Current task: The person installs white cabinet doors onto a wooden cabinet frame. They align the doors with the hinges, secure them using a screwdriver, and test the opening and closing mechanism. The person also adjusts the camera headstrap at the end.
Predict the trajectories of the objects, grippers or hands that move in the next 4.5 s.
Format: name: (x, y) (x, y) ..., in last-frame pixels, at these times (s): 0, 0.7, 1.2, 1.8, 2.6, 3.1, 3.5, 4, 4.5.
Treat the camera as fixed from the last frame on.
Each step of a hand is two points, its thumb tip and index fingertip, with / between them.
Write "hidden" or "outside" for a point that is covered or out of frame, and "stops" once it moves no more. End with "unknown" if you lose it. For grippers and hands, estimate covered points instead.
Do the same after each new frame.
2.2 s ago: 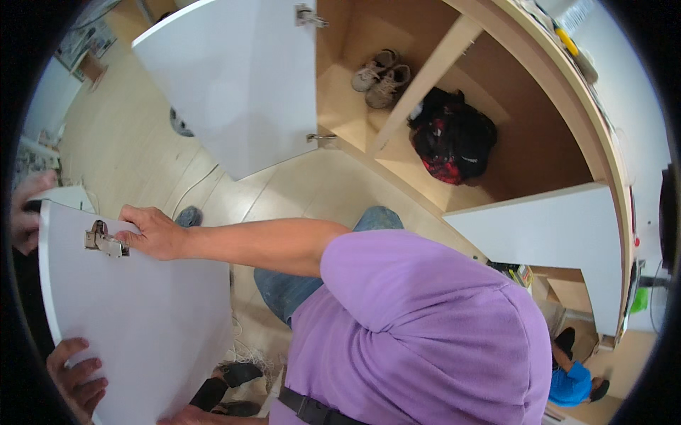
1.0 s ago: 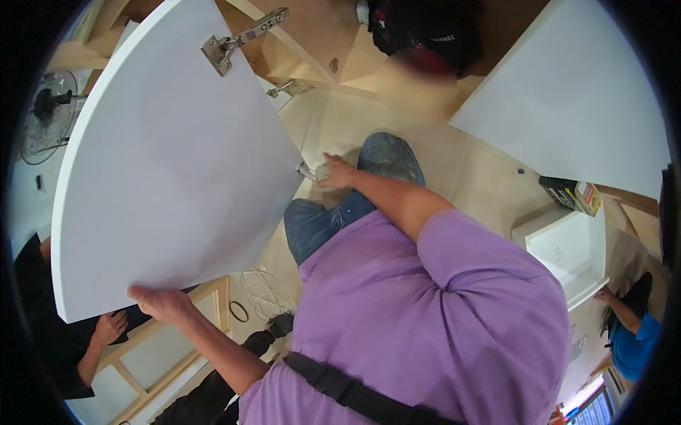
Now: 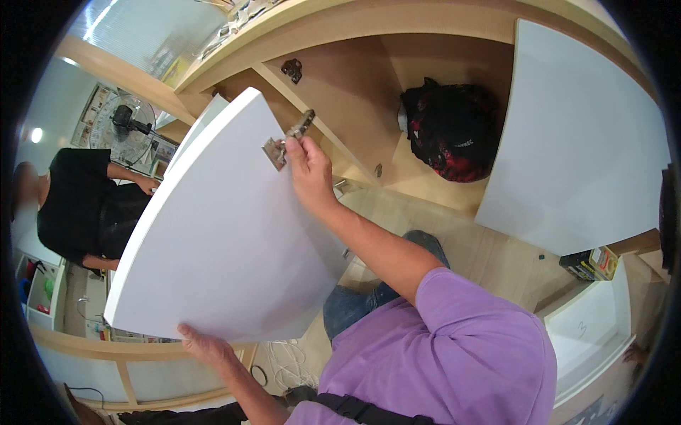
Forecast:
white cabinet door: (229, 239) (252, 190) (256, 182) (249, 182) (251, 184) (263, 191) (257, 198) stops
left hand: (179, 324)/(188, 309) (222, 275)/(234, 264) (228, 275)/(243, 263) (227, 273)/(240, 261) (229, 275)/(239, 265) (223, 276)/(235, 266) (215, 290)/(223, 277) (223, 297)/(226, 281) (221, 296)/(226, 277)
right hand: (290, 143)/(293, 146) (294, 96)/(304, 91) (295, 96)/(303, 91) (290, 95)/(301, 91) (306, 63)/(311, 77) (392, 159)/(392, 168) (381, 182)/(383, 185) (382, 175)/(381, 180) (383, 172)/(382, 182)

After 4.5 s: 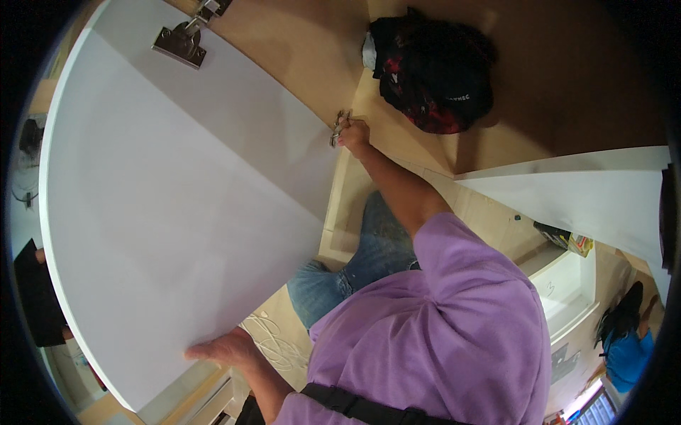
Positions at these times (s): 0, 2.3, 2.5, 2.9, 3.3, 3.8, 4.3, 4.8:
white cabinet door: (179, 197) (447, 93) stops
left hand: (186, 356)/(178, 314) (337, 304)/(322, 285) (269, 306)/(252, 292) (254, 279)/(243, 271) (262, 238)/(254, 230) (246, 233)/(244, 231) stops

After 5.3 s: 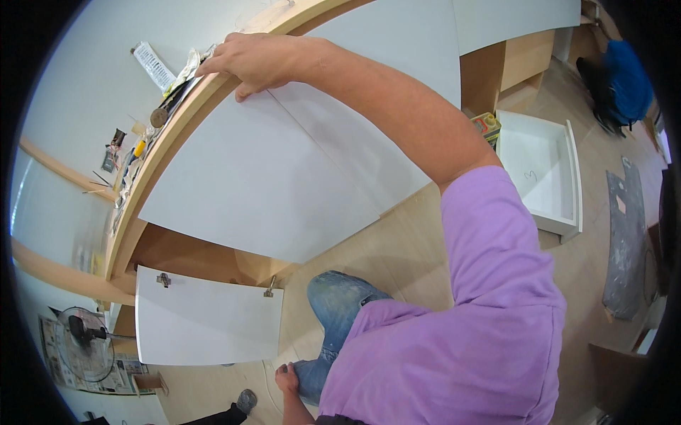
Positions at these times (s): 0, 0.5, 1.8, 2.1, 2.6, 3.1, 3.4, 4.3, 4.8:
white cabinet door: (372, 143) (372, 143) (372, 157) (364, 144) (335, 156) (352, 147) (336, 146) (320, 131) (307, 134)
right hand: (238, 94)/(205, 72) (217, 89)/(219, 70) (275, 90)/(266, 59) (282, 88)/(272, 61) (302, 108)/(292, 79) (272, 90)/(266, 64) (286, 84)/(292, 56) (284, 75)/(278, 52) (255, 100)/(241, 79)

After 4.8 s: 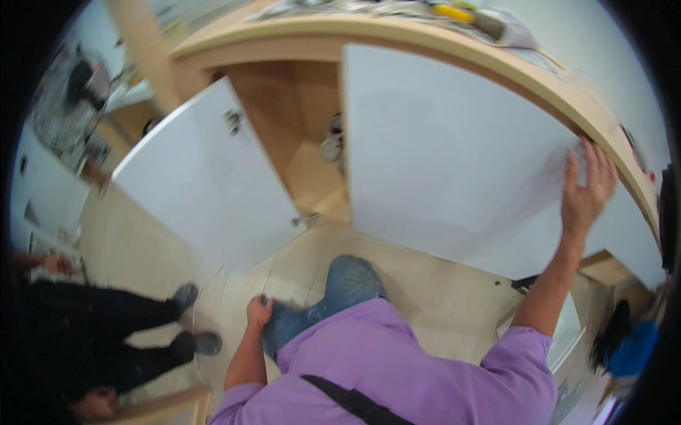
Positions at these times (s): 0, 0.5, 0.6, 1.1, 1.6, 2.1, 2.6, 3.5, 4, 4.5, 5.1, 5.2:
white cabinet door: (211, 178) (211, 178) (212, 180) (213, 190) (206, 215) (191, 248) (180, 207) (176, 188) (180, 184) (178, 189) (165, 211) (165, 209)
left hand: (271, 299)/(260, 295) (136, 218)/(134, 214) (132, 201)/(132, 197) (139, 205)/(146, 202) (130, 229)/(134, 220) (123, 271)/(123, 255) (105, 240)/(110, 237) (102, 222)/(109, 225) (107, 225)/(115, 227) (109, 223)/(117, 229) (104, 221)/(103, 224) (105, 218)/(103, 223)
right hand: (567, 156)/(583, 141) (285, 182)/(299, 152) (251, 157)/(272, 126) (233, 140)/(250, 115) (296, 145)/(292, 147) (284, 217)/(288, 198) (227, 123)/(233, 119) (215, 96)/(224, 96) (227, 82)/(224, 96) (249, 98)/(243, 117) (280, 192)/(278, 199) (280, 193)/(278, 199)

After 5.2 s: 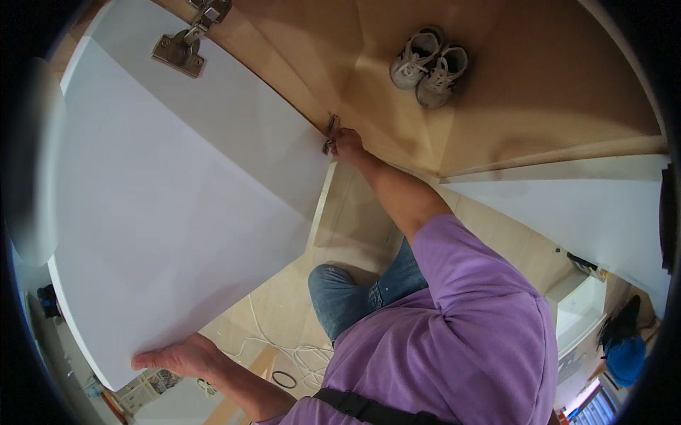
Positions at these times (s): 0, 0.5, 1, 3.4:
white cabinet door: (181, 191) (175, 201) (188, 198) (222, 192)
left hand: (136, 367)/(123, 325) (186, 363)/(166, 318) (211, 325)/(203, 289) unknown
right hand: (333, 131)/(331, 139) (335, 124)/(334, 136) (339, 111)/(338, 132) (351, 96)/(343, 100)

